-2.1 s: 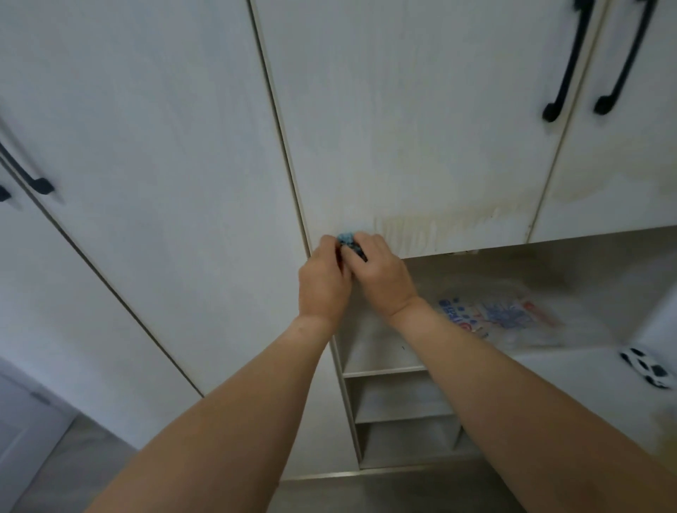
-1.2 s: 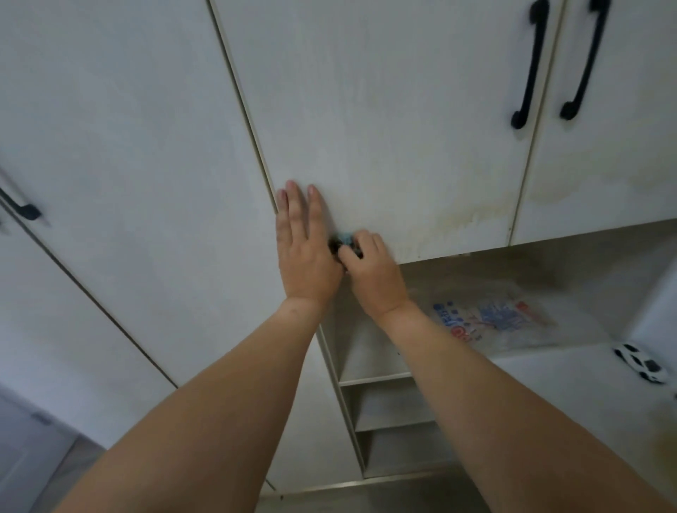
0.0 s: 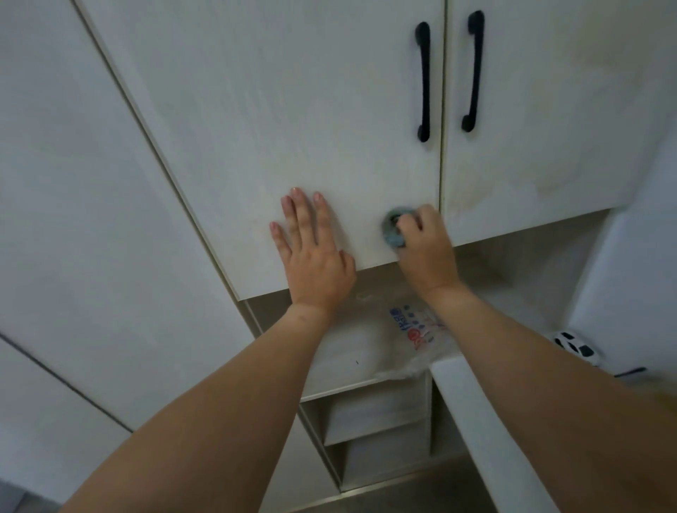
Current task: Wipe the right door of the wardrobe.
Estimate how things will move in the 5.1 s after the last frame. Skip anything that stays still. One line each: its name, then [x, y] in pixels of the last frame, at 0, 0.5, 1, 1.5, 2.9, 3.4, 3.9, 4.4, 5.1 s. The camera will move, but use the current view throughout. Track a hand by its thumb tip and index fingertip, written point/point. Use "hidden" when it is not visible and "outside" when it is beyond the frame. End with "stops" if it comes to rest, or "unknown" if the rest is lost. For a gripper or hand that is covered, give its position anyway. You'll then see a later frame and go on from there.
blue-gray cleaning cloth: [401, 227] [428, 240] [355, 243] [413, 253] outside hidden hidden hidden hidden
left hand: [338, 255]/[311, 199] [346, 257]/[311, 200] [343, 245]/[313, 200] [335, 262]/[313, 202] outside unknown
right hand: [406, 236]/[405, 225] [431, 254]/[431, 240] [361, 264]/[358, 255] [416, 263]/[419, 250] unknown

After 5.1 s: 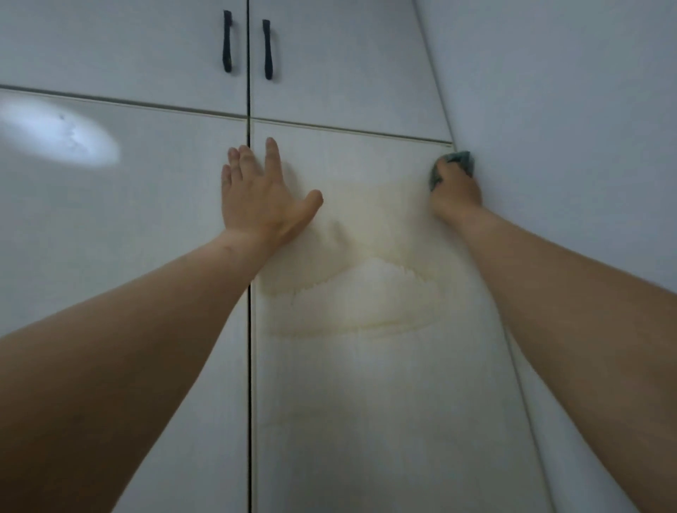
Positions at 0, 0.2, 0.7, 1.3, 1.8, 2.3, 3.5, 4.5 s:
blue-gray cleaning cloth: [453, 168] [302, 176] [248, 175] [291, 231] [338, 197] [373, 196] [366, 230] [292, 289]
left hand: [314, 192]/[265, 139] [273, 200]/[225, 146] [234, 219]/[202, 167] [261, 253]/[270, 209] [230, 244]/[235, 200] [280, 240]/[251, 194] [222, 242]/[225, 188] [232, 270]/[236, 222]
right hand: [446, 191]/[438, 177] [323, 207]/[294, 168] [263, 206]/[231, 173] [309, 246]/[281, 205] [348, 227]/[333, 185] [372, 228]/[368, 188] [364, 264]/[357, 218] [321, 318]/[284, 282]

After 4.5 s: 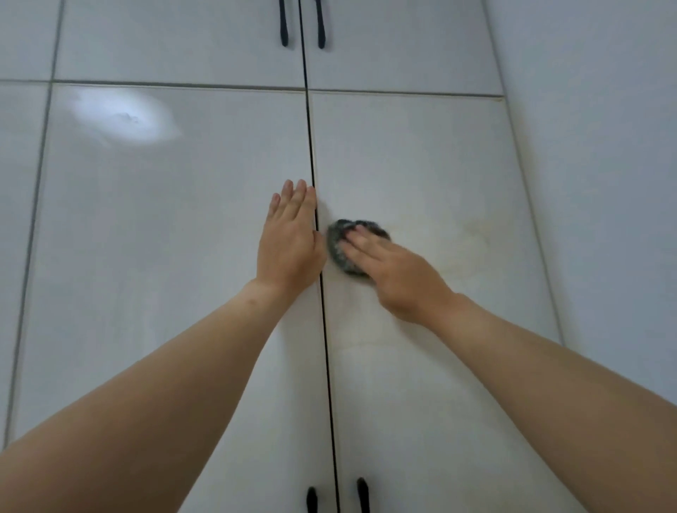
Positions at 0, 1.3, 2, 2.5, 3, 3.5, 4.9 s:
blue-gray cleaning cloth: [354, 244] [516, 218] [355, 201] [314, 198] [338, 257] [365, 281] [504, 281]
left hand: [306, 228]/[305, 188] [355, 227]/[340, 190] [343, 210]/[349, 173] [257, 209]/[267, 182] [298, 263]/[297, 228] [332, 285]/[317, 242] [360, 305]/[324, 255]
right hand: [379, 268]/[347, 238] [514, 243]/[515, 206] [368, 204]/[345, 182] [319, 217]/[301, 191] [357, 274]/[342, 244] [378, 301]/[362, 270] [505, 309]/[513, 272]

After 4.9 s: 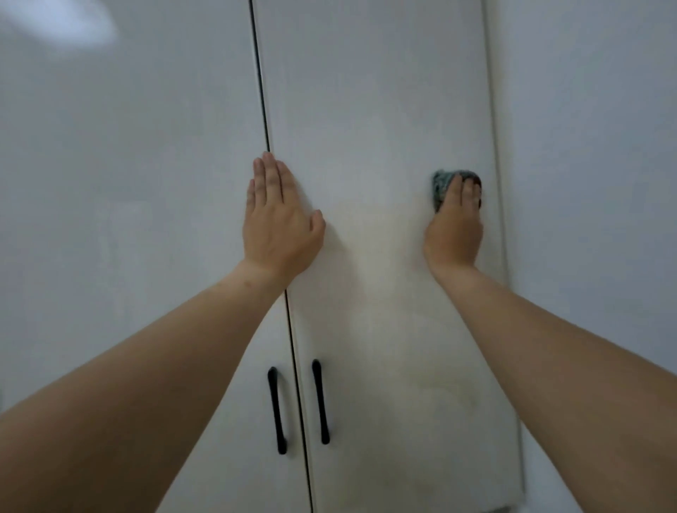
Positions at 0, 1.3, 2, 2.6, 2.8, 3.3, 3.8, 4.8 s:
blue-gray cleaning cloth: [455, 188] [359, 217] [478, 215] [434, 265] [404, 276] [300, 317] [415, 299] [431, 330]
left hand: [311, 211]/[273, 161] [263, 235]/[240, 178] [363, 259]/[332, 203] [384, 259]/[340, 204] [341, 264]/[308, 207] [266, 321]/[238, 273] [337, 342]/[308, 286] [373, 326]/[338, 268]
right hand: [453, 215]/[464, 179] [370, 242]/[356, 208] [469, 237]/[492, 208] [435, 295]/[435, 254] [403, 305]/[402, 264] [324, 337]/[291, 315] [430, 325]/[417, 285] [434, 347]/[438, 323]

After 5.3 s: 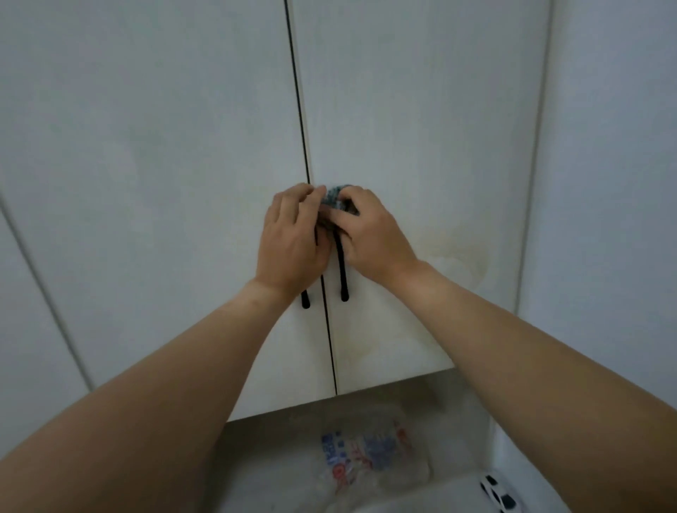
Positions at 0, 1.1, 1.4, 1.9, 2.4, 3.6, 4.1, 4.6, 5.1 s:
blue-gray cleaning cloth: [335, 201] [432, 219] [439, 273] [476, 259] [517, 244] [349, 372] [356, 403] [371, 377] [393, 341]
left hand: [318, 218]/[315, 187] [420, 230]/[424, 221] [424, 285]/[424, 290] [463, 266]/[466, 265] [514, 259]/[510, 265] [331, 383]/[334, 377] [339, 409]/[345, 404] [353, 391]/[358, 388] [377, 350]/[379, 345]
right hand: [336, 220]/[324, 204] [441, 234]/[437, 219] [447, 283]/[442, 277] [484, 272]/[480, 266] [503, 269]/[521, 241] [349, 381]/[348, 372] [369, 406]/[365, 405] [384, 380]/[383, 383] [407, 347]/[403, 347]

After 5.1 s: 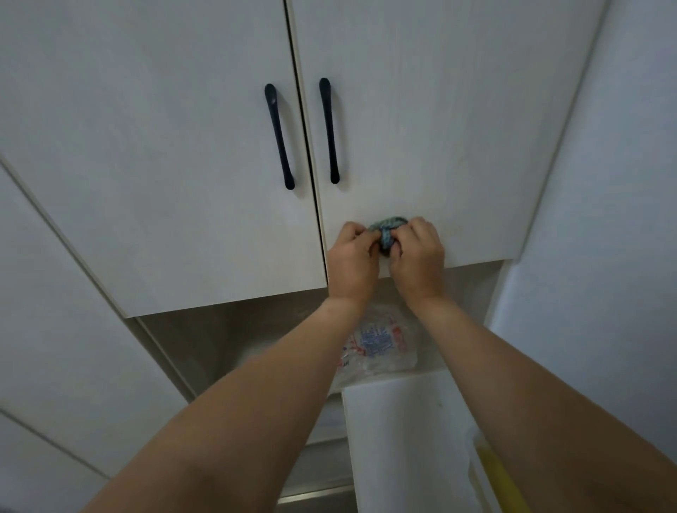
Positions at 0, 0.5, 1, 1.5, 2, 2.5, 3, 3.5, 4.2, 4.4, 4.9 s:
blue-gray cleaning cloth: [388, 233] [407, 202] [427, 163] [448, 219] [456, 239] [463, 245] [519, 149] [508, 231] [509, 175] [529, 146] [495, 182]
left hand: [371, 242]/[373, 236] [390, 219]/[391, 213] [410, 181]/[411, 175] [426, 234]/[428, 232] [442, 243]/[444, 247] [456, 256]/[453, 254] [488, 146]/[496, 113] [461, 181]/[487, 106] [459, 183]/[488, 107] [458, 186]/[488, 107] [470, 178]/[485, 105]
right hand: [403, 239]/[399, 239] [419, 210]/[416, 203] [444, 166]/[437, 159] [460, 228]/[455, 225] [465, 245]/[461, 240] [468, 261]/[471, 252] [500, 171]/[536, 137] [490, 249]/[528, 219] [494, 190]/[519, 161] [518, 167]/[541, 135] [484, 198]/[504, 169]

